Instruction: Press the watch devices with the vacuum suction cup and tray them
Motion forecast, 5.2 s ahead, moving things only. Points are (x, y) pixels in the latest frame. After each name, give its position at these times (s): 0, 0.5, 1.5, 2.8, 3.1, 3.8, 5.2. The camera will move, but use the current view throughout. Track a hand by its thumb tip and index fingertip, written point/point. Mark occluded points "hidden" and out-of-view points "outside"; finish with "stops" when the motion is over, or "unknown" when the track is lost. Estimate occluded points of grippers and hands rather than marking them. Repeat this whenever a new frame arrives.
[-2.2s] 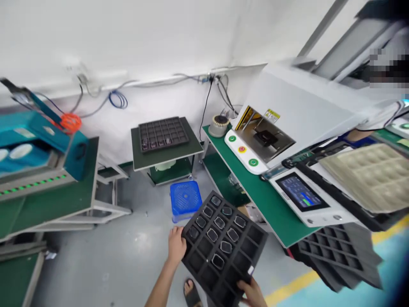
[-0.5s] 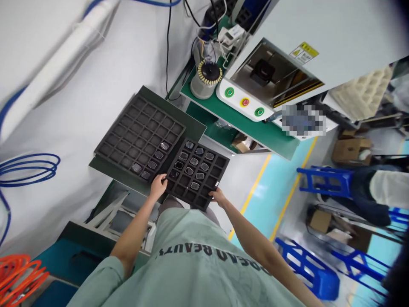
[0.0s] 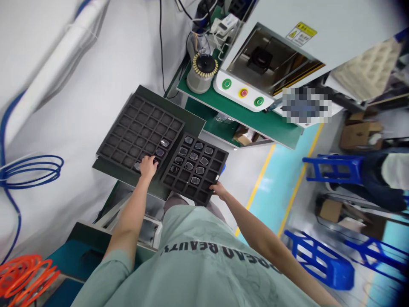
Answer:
black foam compartment tray: (195, 169) (192, 165) (191, 165) hidden (187, 163) stops
purple smartwatch body: (155, 163) (180, 161) (170, 166) hidden (168, 163) stops
purple smartwatch body: (160, 153) (160, 153) hidden hidden (213, 150) stops
purple smartwatch body: (165, 142) (165, 142) (165, 142) (163, 141) (163, 141) (210, 160) (210, 157)
purple smartwatch body: (146, 174) (146, 174) (146, 174) (146, 174) (146, 174) (146, 174) (204, 170)
left hand: (155, 163)/(154, 158) (183, 163)/(181, 161) unknown

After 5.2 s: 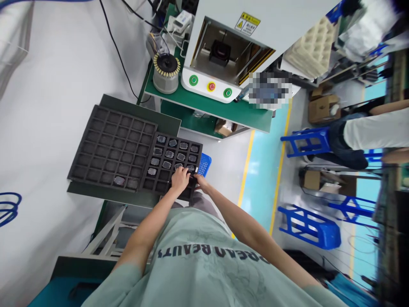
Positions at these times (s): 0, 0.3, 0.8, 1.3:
left hand: (189, 174)/(189, 170) (190, 172)/(194, 168) (123, 181)/(116, 177) (125, 181)/(121, 181)

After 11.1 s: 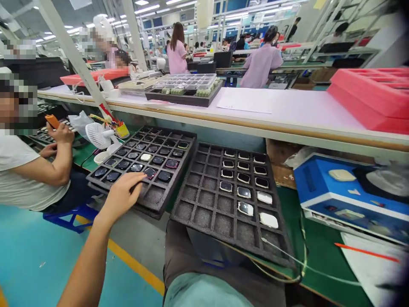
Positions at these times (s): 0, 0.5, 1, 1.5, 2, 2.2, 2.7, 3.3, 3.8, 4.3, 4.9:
purple smartwatch body: (149, 173) (183, 178) (221, 184) (264, 190) (268, 196) stops
clear vacuum tube with suction tip: (291, 258) (291, 258) (278, 212) (290, 213) (292, 221) (292, 222) (292, 222) (293, 223) (290, 216) stops

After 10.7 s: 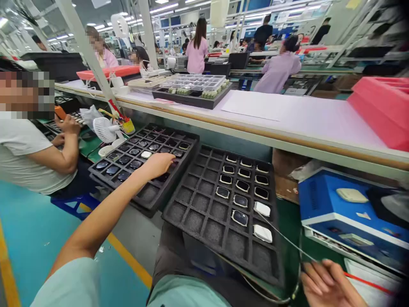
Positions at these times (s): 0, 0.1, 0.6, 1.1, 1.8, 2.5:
purple smartwatch body: (174, 160) (177, 158) (268, 199) (274, 201) (280, 202) (281, 202)
clear vacuum tube with suction tip: hidden (283, 232) (303, 225) stops
left hand: (172, 162)/(176, 160) (179, 163)/(183, 159) (259, 204)/(247, 194) (262, 209)/(251, 200) (266, 213)/(257, 202) (267, 214)/(260, 202)

